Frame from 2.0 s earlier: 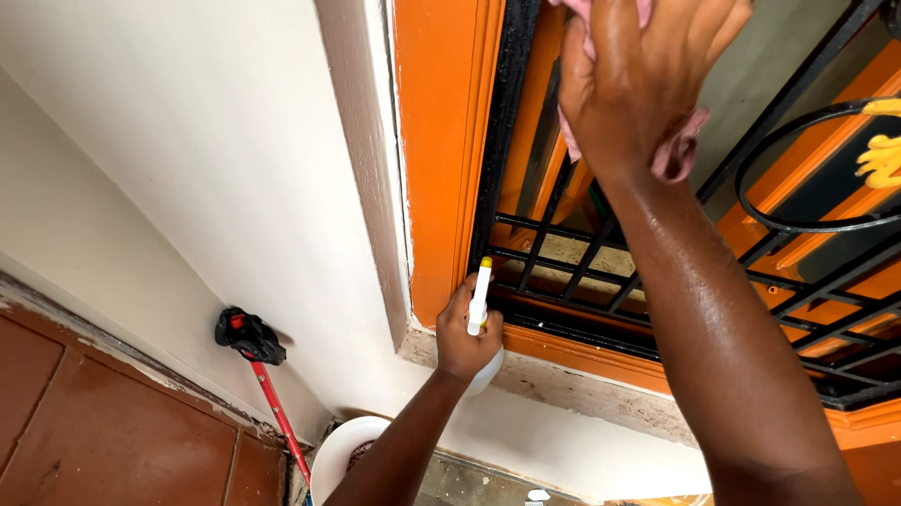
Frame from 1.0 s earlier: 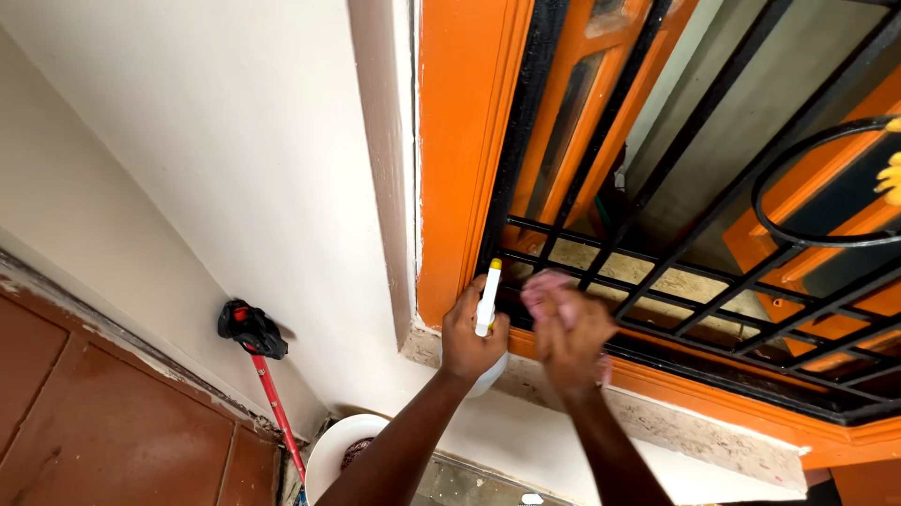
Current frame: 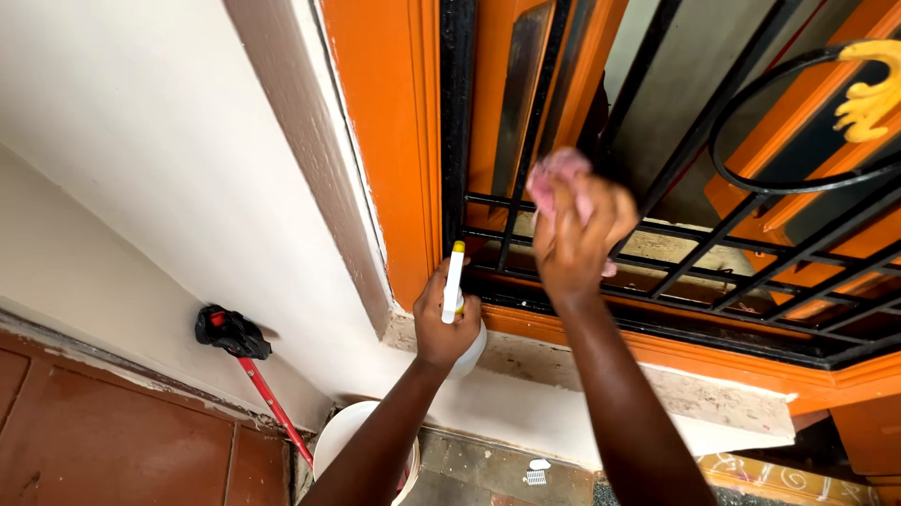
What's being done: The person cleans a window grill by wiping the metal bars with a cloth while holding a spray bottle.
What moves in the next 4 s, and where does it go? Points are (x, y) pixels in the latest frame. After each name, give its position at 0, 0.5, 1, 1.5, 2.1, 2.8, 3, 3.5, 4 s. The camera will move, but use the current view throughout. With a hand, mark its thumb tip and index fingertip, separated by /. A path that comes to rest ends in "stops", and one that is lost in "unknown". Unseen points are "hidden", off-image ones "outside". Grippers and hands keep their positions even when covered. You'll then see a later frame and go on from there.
white spray bottle with yellow nozzle: (452, 311) (462, 316) (481, 321) (479, 320) (483, 327) (476, 319) stops
pink cleaning cloth: (560, 184) (529, 282) (554, 193) (609, 43) (538, 276) outside (642, 12) (552, 232) (604, 259)
left hand: (467, 295)/(455, 255) (479, 297)/(474, 260) (500, 306)/(492, 264) (498, 304)/(491, 263) (501, 307)/(495, 270) (499, 305)/(490, 267) stops
right hand: (547, 189)/(555, 170) (518, 297)/(522, 275) (541, 200)/(546, 176) (579, 62)/(598, 32) (525, 301)/(525, 282) (629, 40)/outside (611, 47)/(605, 5) (531, 257)/(545, 232) (585, 270)/(596, 250)

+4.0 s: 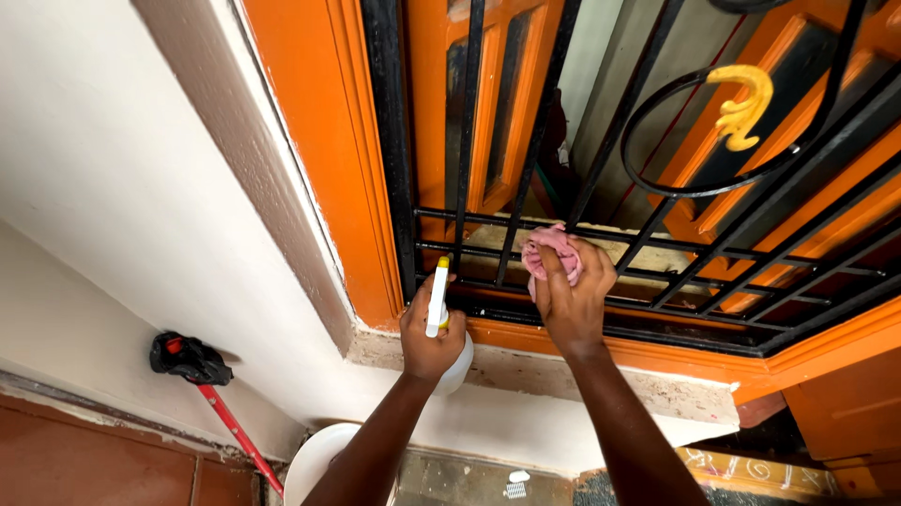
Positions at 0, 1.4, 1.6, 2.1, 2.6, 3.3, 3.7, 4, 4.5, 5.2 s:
white spray bottle with yellow nozzle: (436, 326) (478, 337) (479, 337) (481, 336) (481, 344) (481, 338) stops
pink cleaning cloth: (550, 256) (530, 287) (548, 245) (617, 62) (528, 287) (620, 47) (550, 210) (533, 270) (554, 208) (540, 239)
left hand: (455, 310)/(442, 272) (496, 320)/(491, 283) stops
right hand: (535, 267)/(543, 248) (520, 303)/(527, 282) (530, 249)/(538, 230) (596, 91)/(594, 43) (522, 297)/(525, 278) (611, 68)/(618, 20) (540, 225)/(546, 203) (528, 288)/(530, 272) (550, 213)/(545, 193) (534, 252)/(538, 232)

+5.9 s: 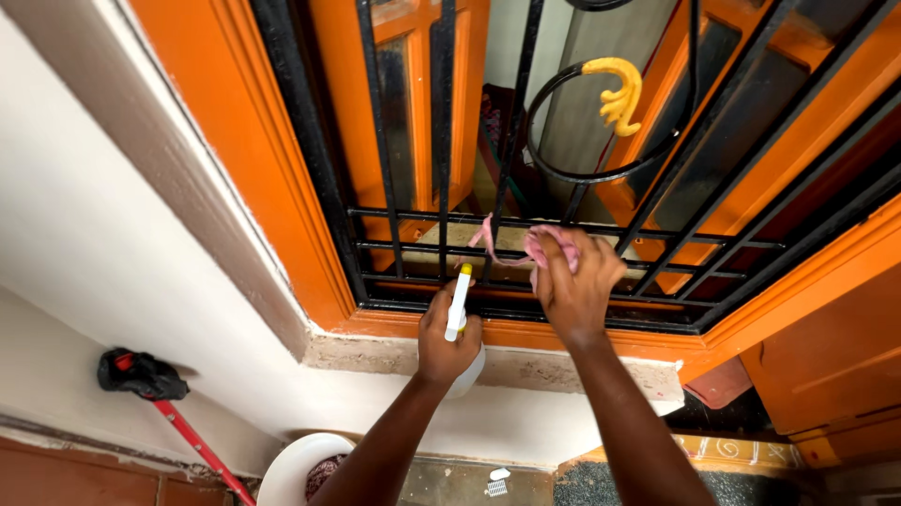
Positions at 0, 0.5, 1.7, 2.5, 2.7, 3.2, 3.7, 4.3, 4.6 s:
white spray bottle with yellow nozzle: (455, 330) (458, 333) (455, 330) (453, 330) (451, 329) (454, 330) (455, 327) (498, 340) (518, 341)
pink cleaning cloth: (552, 250) (616, 168) (566, 215) (534, 268) (528, 269) (573, 179) (532, 270) (622, 294) (624, 266)
left hand: (470, 315)/(464, 282) (475, 315)/(463, 276) (470, 315)/(463, 280) (469, 314)/(460, 278) (469, 314)/(459, 279) (471, 315)/(459, 280) (472, 313)/(461, 278) (515, 324)/(513, 288) (536, 328)/(530, 290)
right hand: (540, 254)/(542, 238) (593, 153)/(600, 136) (546, 228)/(556, 219) (523, 288)/(530, 271) (525, 290)/(527, 270) (566, 170)/(575, 151) (521, 283)/(530, 270) (617, 301)/(630, 284) (594, 278)/(634, 250)

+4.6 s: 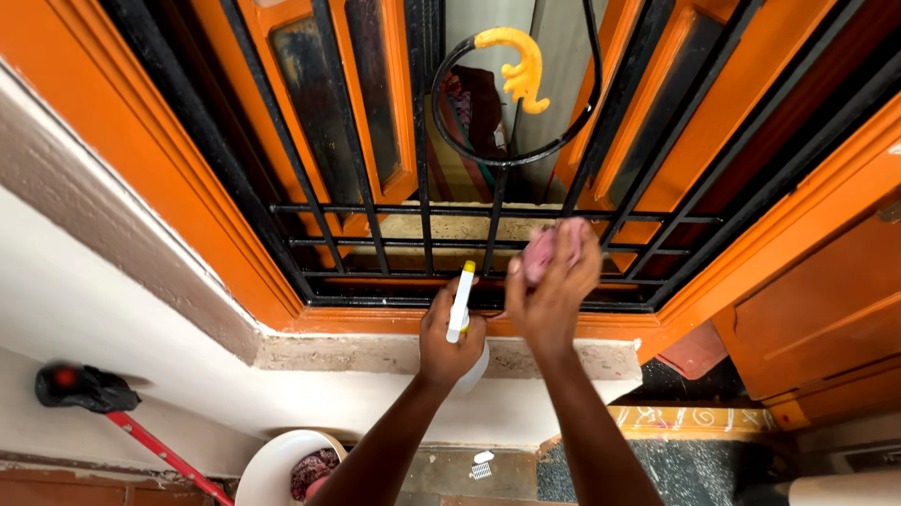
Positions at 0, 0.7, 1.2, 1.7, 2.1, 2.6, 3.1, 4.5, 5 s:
pink cleaning cloth: (555, 247) (538, 241) (630, 33) (581, 146) (564, 194) (538, 262) (533, 271) (526, 280) (590, 111)
right hand: (527, 262)/(562, 231) (537, 241)/(537, 214) (630, 42)/outside (562, 158)/(592, 127) (543, 205)/(555, 180) (524, 277)/(537, 255) (524, 283)/(534, 259) (517, 288)/(524, 264) (575, 131)/(592, 95)

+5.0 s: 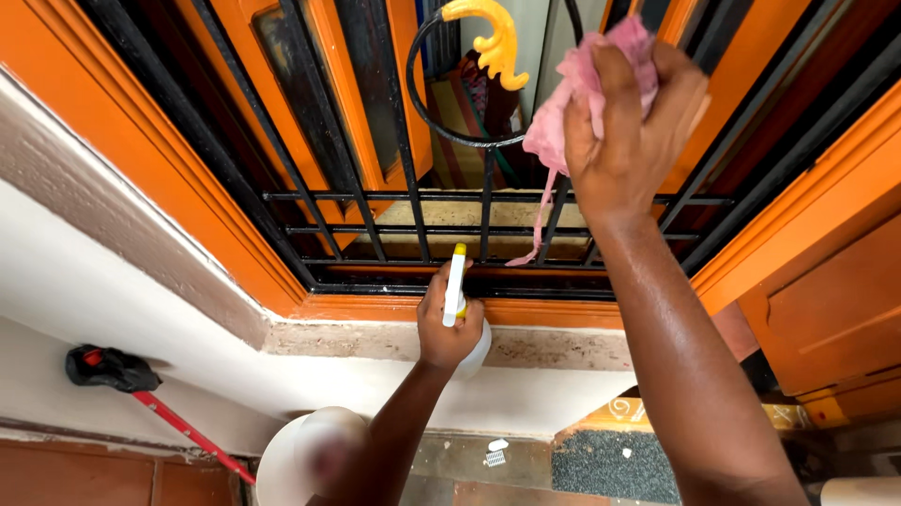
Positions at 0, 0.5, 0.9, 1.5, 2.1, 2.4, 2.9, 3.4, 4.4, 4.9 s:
white spray bottle with yellow nozzle: (453, 313) (453, 314) (473, 318) (477, 319) (462, 315) (454, 316) (447, 321) (466, 318) stops
pink cleaning cloth: (593, 91) (534, 255) (562, 298) (576, 243) (521, 242) (504, 252) (496, 252) (580, 165) (560, 192) (560, 175)
left hand: (472, 300)/(458, 261) (473, 301)/(463, 264) (489, 304)/(486, 269) (494, 306)/(488, 271) (479, 300)/(470, 262) (471, 300)/(462, 264) (466, 302)/(455, 265) (483, 302)/(475, 265) stops
right hand: (577, 114)/(595, 74) (525, 264)/(531, 241) (547, 305)/(559, 279) (561, 257)/(579, 223) (511, 262)/(519, 230) (497, 258)/(507, 226) (491, 260)/(506, 228) (561, 178)/(579, 143) (545, 191)/(559, 174) (542, 172)/(558, 160)

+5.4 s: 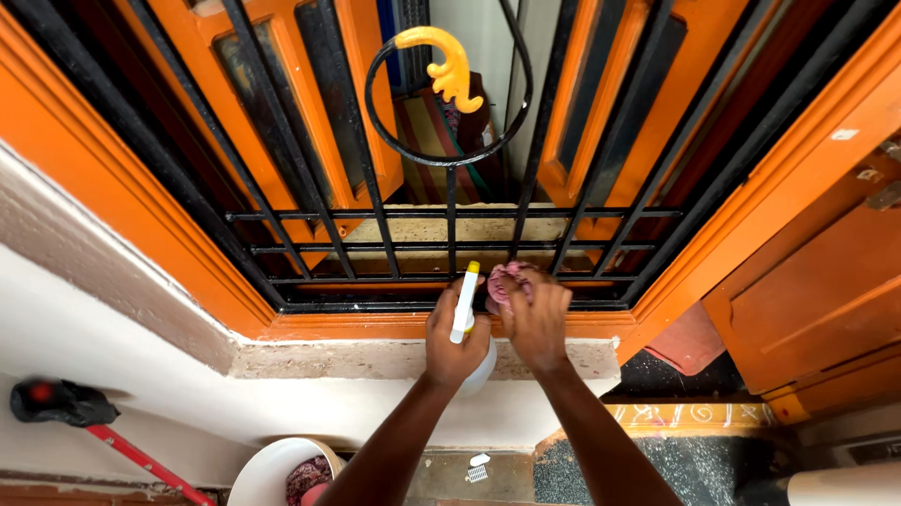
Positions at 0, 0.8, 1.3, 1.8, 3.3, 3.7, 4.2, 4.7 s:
white spray bottle with yellow nozzle: (460, 332) (466, 326) (468, 331) (467, 331) (496, 331) stops
pink cleaning cloth: (510, 285) (622, 86) (559, 247) (558, 243) (569, 271) (646, 138) (595, 235) (587, 254)
left hand: (479, 314)/(473, 277) (484, 312)/(474, 274) (485, 315)/(474, 277) (485, 315)/(474, 277) (515, 317)/(507, 279) stops
right hand: (504, 296)/(509, 276) (615, 82)/(641, 63) (547, 248)/(563, 245) (554, 228)/(579, 225) (564, 267)/(582, 254) (659, 124)/(686, 105) (590, 234)/(608, 225) (597, 250)/(612, 237)

